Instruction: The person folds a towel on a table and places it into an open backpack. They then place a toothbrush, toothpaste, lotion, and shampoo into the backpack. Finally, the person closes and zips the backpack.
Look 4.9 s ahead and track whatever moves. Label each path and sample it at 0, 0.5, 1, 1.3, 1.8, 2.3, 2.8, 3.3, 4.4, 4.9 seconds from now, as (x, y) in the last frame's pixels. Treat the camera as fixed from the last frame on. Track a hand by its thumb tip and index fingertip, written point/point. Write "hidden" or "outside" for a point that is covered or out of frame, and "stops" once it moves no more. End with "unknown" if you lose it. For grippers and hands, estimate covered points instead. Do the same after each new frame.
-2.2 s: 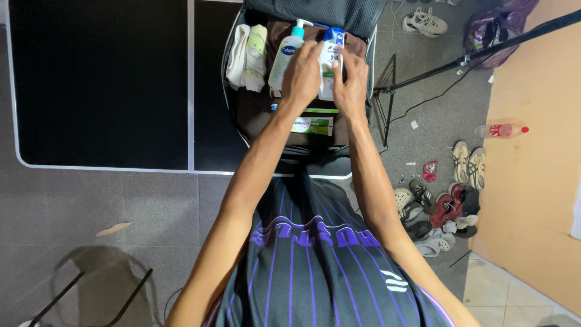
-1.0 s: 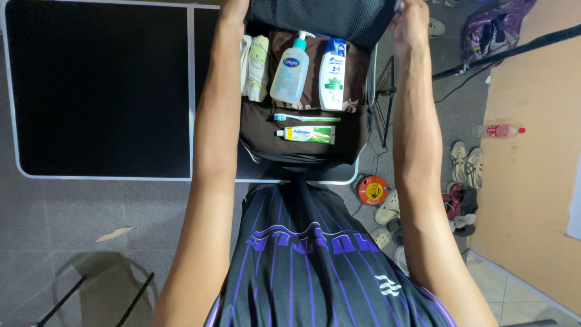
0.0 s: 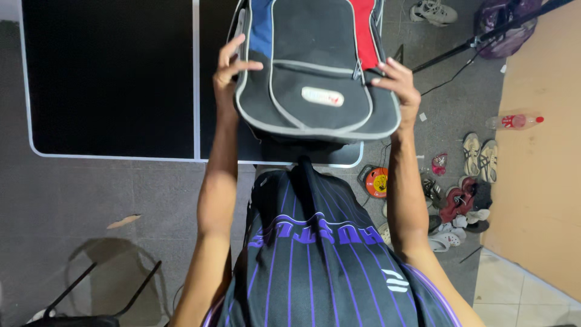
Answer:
gray, blue and red backpack: (313, 64) (312, 73) (311, 74) (305, 79) (302, 76) (306, 72) (308, 72) (298, 70) (291, 69) (291, 71)
left hand: (262, 75)/(259, 67) (257, 102)/(266, 93) (285, 50)/(290, 41) (366, 80)/(372, 77) (352, 118)/(355, 110) (368, 106)/(358, 100) (352, 4)/outside outside unknown
right hand: (368, 94)/(375, 82) (355, 120)/(360, 102) (373, 109)/(378, 99) (364, 119)/(375, 108) (372, 117)/(378, 121) (372, 110)/(378, 116) (370, 20)/(382, 4) (359, 20)/(364, 16) (367, 98)/(360, 88) (367, 121)/(362, 112)

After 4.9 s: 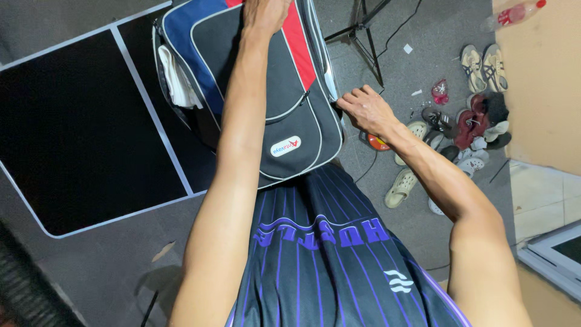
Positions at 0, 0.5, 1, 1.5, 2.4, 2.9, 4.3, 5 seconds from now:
gray, blue and red backpack: (252, 86) (253, 85) (252, 80) (276, 74) (312, 66) (302, 70) (290, 74) (290, 82)
right hand: (351, 115)/(343, 107) (350, 143)/(346, 134) (342, 157)/(338, 148) (304, 170)/(305, 166) (279, 152)/(289, 154) (285, 172)/(289, 164) (272, 170)/(278, 163) (276, 171)/(280, 167)

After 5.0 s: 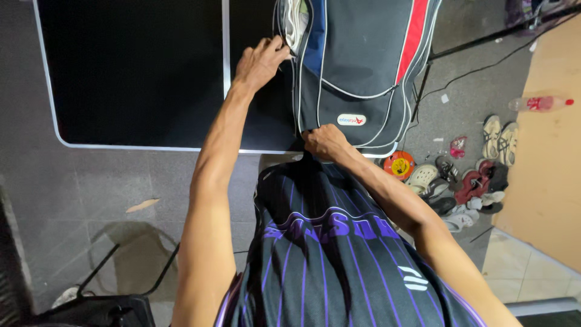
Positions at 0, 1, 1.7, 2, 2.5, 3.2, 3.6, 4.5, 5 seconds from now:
gray, blue and red backpack: (359, 62) (344, 63) (349, 55) (349, 58) (348, 61) (272, 53) (262, 53) (247, 51) (247, 51)
left hand: (282, 58)/(284, 55) outside (279, 47)/(278, 47) (275, 52)/(273, 51) (270, 50)/(271, 57) (189, 37)/(193, 38) (179, 36)/(183, 37) (238, 67)/(232, 41) (240, 70)/(235, 44)
right hand: (307, 143)/(311, 141) (306, 155)/(311, 150) (375, 86)/(373, 88) (428, 44)/(424, 38) (413, 54)/(397, 57) (337, 57)/(323, 63) (325, 54)/(317, 56) (257, 67)/(265, 41) (258, 70)/(268, 44)

